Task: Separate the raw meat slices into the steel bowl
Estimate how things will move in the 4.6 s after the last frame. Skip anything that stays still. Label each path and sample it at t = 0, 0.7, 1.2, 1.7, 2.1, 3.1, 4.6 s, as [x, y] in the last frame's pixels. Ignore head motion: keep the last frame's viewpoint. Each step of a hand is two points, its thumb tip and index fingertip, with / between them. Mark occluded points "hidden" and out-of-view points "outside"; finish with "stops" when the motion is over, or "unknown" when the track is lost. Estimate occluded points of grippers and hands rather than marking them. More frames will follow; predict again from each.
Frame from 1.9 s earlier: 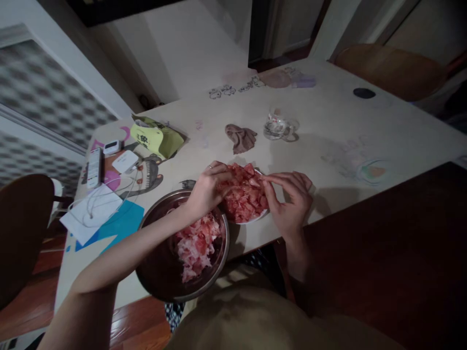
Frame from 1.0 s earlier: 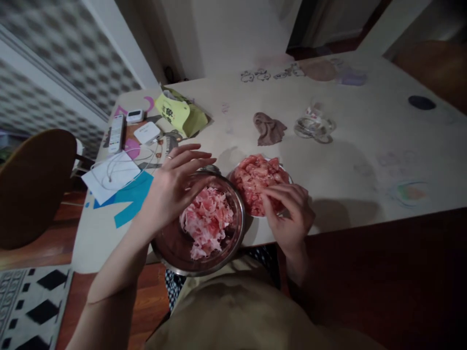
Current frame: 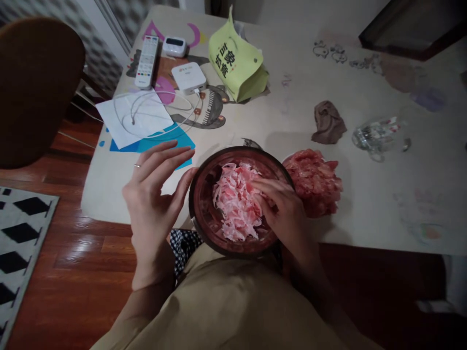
pile of pale pink fatty meat slices: [238, 200] [241, 199] [236, 202] [242, 201] [245, 203] [238, 203] [249, 212]
left hand: [195, 171]/[200, 155] [219, 185]/[230, 174] [213, 183]/[226, 170] [220, 197]/[233, 189] [234, 213]/[249, 201] [227, 224]/[236, 218] [255, 197]/[255, 197]
right hand: [257, 195]/[248, 184] [229, 219]/[217, 207] [240, 208]/[226, 193] [256, 232]/[233, 219] [267, 232]/[255, 230] [253, 186]/[245, 185] [264, 201]/[257, 198]

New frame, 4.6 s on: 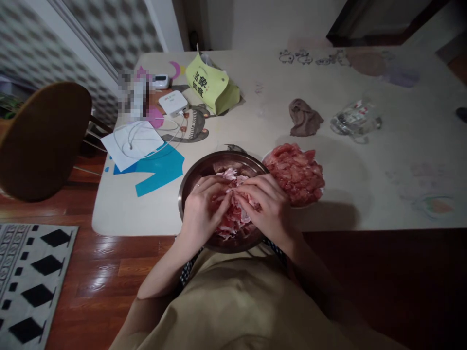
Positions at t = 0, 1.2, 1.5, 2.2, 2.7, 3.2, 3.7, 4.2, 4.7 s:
pile of pale pink fatty meat slices: [231, 207] [237, 203] [236, 205] [236, 205] [231, 209] [234, 212] [254, 227] [235, 211] [231, 210]
left hand: [232, 192]/[234, 193] [230, 196]/[233, 192] [224, 194]/[226, 188] [213, 188]/[216, 189] [212, 192]/[221, 187] [216, 205]/[222, 204] [226, 206]/[240, 182] [215, 202]/[229, 196] [211, 204]/[226, 195]
right hand: [242, 195]/[234, 193] [294, 176]/[291, 176] [318, 171]/[312, 172] [308, 183]/[305, 184] [247, 206]/[242, 212] [245, 208]/[228, 204] [266, 230]/[242, 199] [243, 211]/[233, 206] [244, 213]/[234, 216]

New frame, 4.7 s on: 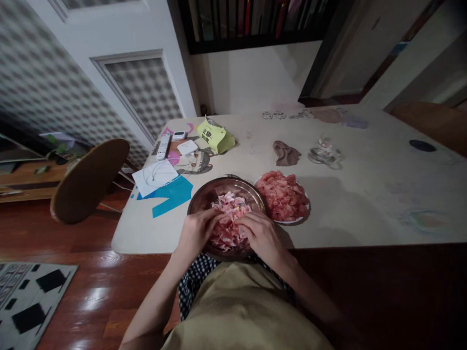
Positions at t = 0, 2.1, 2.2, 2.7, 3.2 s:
brown cloth: [286, 154] [242, 240] [239, 246] [218, 225] [215, 233]
pile of pale pink fatty meat slices: [229, 220] [222, 187] stops
left hand: [214, 216]/[225, 209] [227, 252]/[221, 226] [220, 255]/[220, 235] [190, 225]/[198, 227] [180, 220]/[185, 236]
right hand: [241, 224]/[232, 227] [235, 243]/[232, 237] [228, 249]/[228, 245] [209, 234]/[211, 240] [201, 232]/[201, 233]

